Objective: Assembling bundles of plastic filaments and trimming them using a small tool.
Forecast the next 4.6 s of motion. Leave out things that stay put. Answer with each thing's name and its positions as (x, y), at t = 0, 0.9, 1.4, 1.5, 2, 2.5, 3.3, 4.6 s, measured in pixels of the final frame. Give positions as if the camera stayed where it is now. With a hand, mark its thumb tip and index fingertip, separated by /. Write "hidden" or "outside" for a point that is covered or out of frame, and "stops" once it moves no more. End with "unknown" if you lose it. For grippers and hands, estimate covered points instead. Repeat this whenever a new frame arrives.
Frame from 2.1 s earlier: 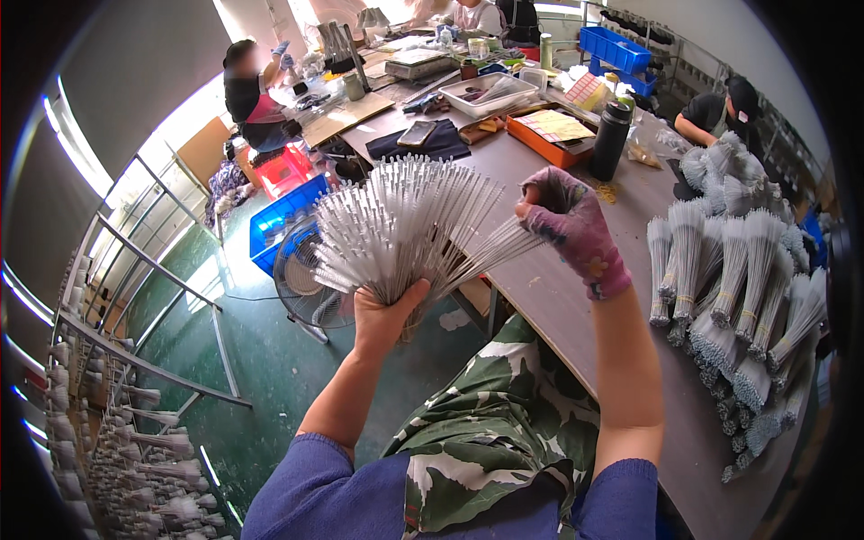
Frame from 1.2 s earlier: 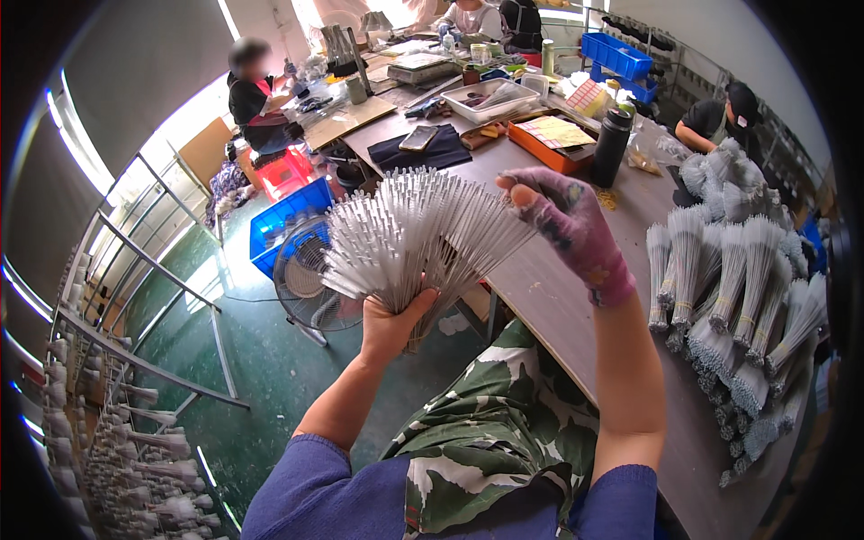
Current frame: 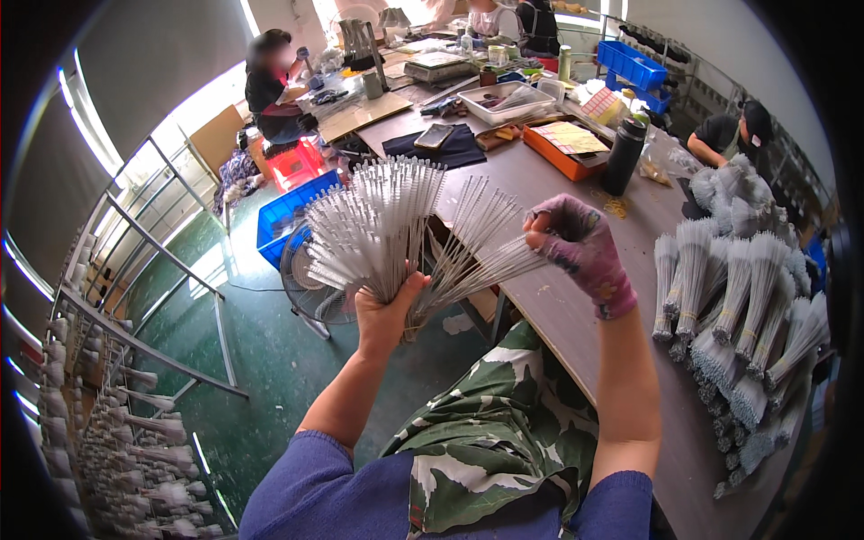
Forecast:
bundle of white-bristled wire brushes: (398, 240) (405, 246) (429, 250) (435, 251) (408, 245) (436, 249) (437, 263) (492, 290)
left hand: (416, 277)/(410, 266) (424, 281)/(423, 275) (435, 291)/(436, 287) (443, 296)/(444, 290) (424, 279)/(423, 267) (438, 290)/(439, 281) (416, 286)/(421, 276) (469, 305)/(489, 290)
right hand: (530, 241)/(538, 224) (528, 245)/(538, 234) (528, 207)/(518, 201) (523, 188)/(507, 178) (518, 238)/(522, 215) (526, 175)/(512, 164) (508, 241)/(490, 195) (489, 243)/(478, 185)

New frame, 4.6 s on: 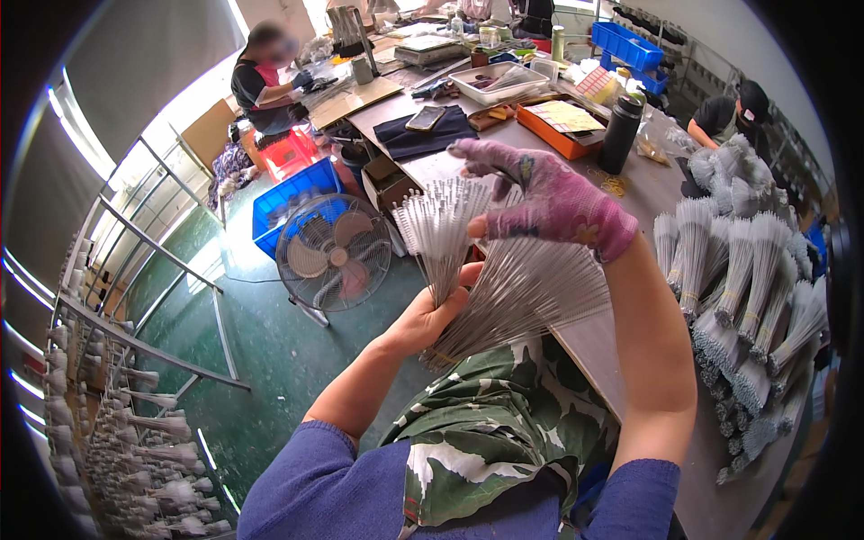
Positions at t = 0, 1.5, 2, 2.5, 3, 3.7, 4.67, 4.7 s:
bundle of white-bristled wire brushes: (486, 270) (463, 242) (467, 244) (484, 243) (482, 246) (485, 244) (471, 243) (469, 242)
left hand: (462, 286)/(483, 270) (464, 281)/(451, 268) (452, 271)/(429, 266) (447, 282)/(433, 270) (461, 279)/(457, 268) (440, 274)/(445, 267) (430, 275)/(426, 275) (426, 273)/(421, 272)
right hand: (479, 221)/(467, 161) (463, 260)/(467, 247) (480, 259)/(494, 242) (492, 260)/(510, 243) (465, 282)/(477, 260) (479, 268)/(493, 253) (456, 275)/(473, 257) (457, 278)/(471, 260)

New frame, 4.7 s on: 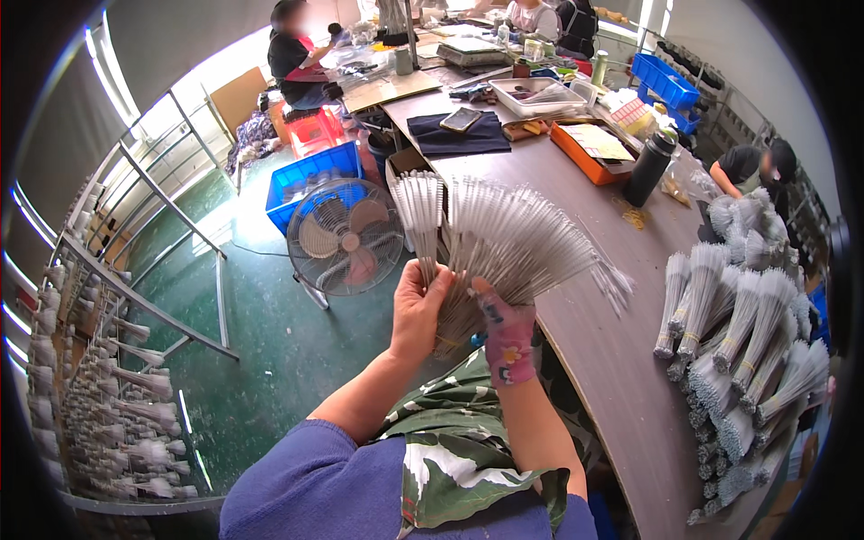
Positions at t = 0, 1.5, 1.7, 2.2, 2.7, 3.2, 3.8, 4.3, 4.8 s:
bundle of white-bristled wire brushes: (494, 251) (500, 259) (501, 259) (511, 260) (518, 251) (505, 256) (505, 259) (498, 261) (498, 259)
small blue-handled snips: (477, 339) (525, 230) (526, 230) (506, 292) (488, 340) (491, 348) hidden hidden hidden
left hand: (447, 274)/(442, 272) (480, 271)/(473, 264) (480, 270)/(474, 263) (476, 266)/(471, 262) (474, 267)/(474, 259) (467, 268)/(454, 268) (483, 284)/(465, 273) (477, 281)/(481, 267) (475, 288)/(482, 276)
right hand: (476, 284)/(492, 269) (541, 238)/(544, 234) (543, 237)/(542, 232) (587, 324)/(565, 316) (499, 292)/(510, 278) (501, 296)/(508, 287) (505, 292)/(518, 281) (506, 293)/(515, 287) (495, 289)/(512, 272)

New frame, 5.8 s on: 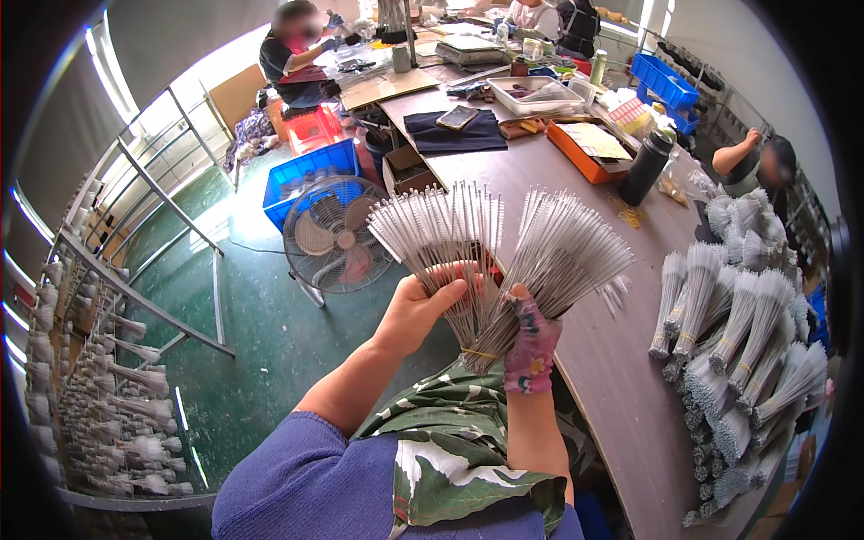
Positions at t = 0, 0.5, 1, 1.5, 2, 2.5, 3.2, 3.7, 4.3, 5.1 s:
bundle of white-bristled wire brushes: (491, 263) (491, 254) (495, 259) (485, 256) (476, 260) (472, 265) (470, 261) (459, 261) (466, 265) (460, 271)
left hand: (459, 282)/(473, 267) (478, 287)/(482, 276) (474, 284)/(476, 285) (473, 295)/(483, 281) (458, 283)/(460, 273) (443, 279)/(446, 274) (469, 309)/(470, 286) (455, 295)/(459, 284) (478, 314)/(477, 294) (459, 302)/(463, 289)
right hand: (516, 286)/(526, 278) (491, 282)/(504, 271) (502, 285)/(511, 278) (512, 281)/(517, 271) (496, 284)/(502, 276) (498, 288)/(501, 282) (478, 292)/(482, 276) (493, 280)/(499, 265) (484, 281)/(489, 269) (483, 300)/(492, 279)

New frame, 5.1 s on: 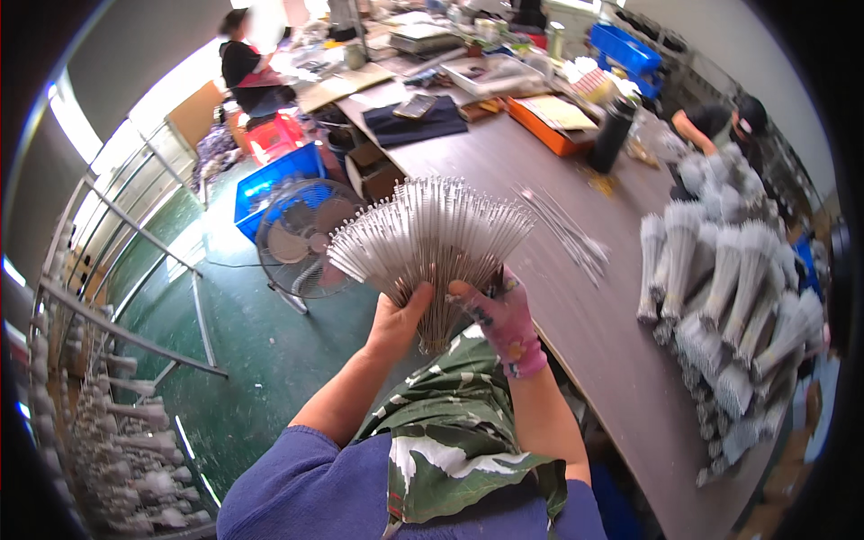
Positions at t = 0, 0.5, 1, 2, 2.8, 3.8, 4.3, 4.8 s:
bundle of white-bristled wire brushes: (432, 256) (550, 320) (605, 377) (513, 537) (557, 529) stops
bundle of white-bristled wire brushes: (788, 337) (788, 337) (788, 337) (788, 337) (788, 337) (803, 332) (693, 373) (586, 364)
left hand: (434, 289)/(437, 275) (537, 324)/(551, 343) (567, 424)/(586, 414) (605, 405)/(632, 388) (610, 418)/(612, 412) (524, 408)/(525, 402) (564, 393)/(564, 396) (559, 384)/(562, 381)
right hand: (457, 284)/(464, 261) (557, 344)/(561, 332) (607, 419)/(623, 402) (521, 531)/(505, 537) (566, 526)/(567, 521) (773, 340)/(780, 354) (613, 436)/(635, 417) (539, 422)/(566, 406)

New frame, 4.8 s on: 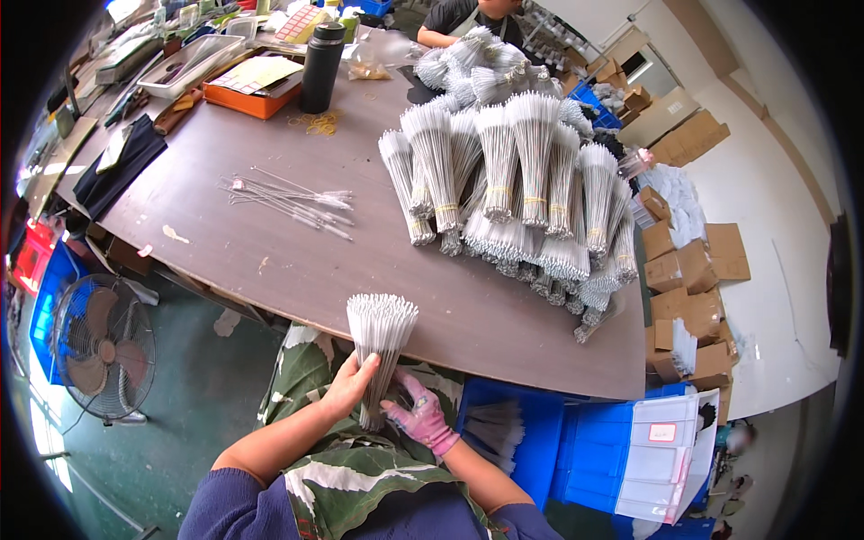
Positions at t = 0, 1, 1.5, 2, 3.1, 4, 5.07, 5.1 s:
bundle of white-bristled wire brushes: (378, 354) (391, 287) (388, 268) (386, 264) (386, 356) (392, 371) stops
left hand: (377, 357)/(380, 347) (389, 323)/(375, 283) (391, 304)/(370, 263) (388, 298)/(372, 241) (401, 378)/(398, 358) (393, 380)/(394, 354) (391, 379)/(386, 354) (391, 379)/(386, 354)
right hand: (386, 399)/(400, 368) (519, 161)/(525, 162) (528, 160)/(534, 162) (522, 155)/(524, 160) (399, 385)/(421, 336) (438, 375)/(435, 370) (417, 377)/(428, 369) (417, 377)/(428, 369)

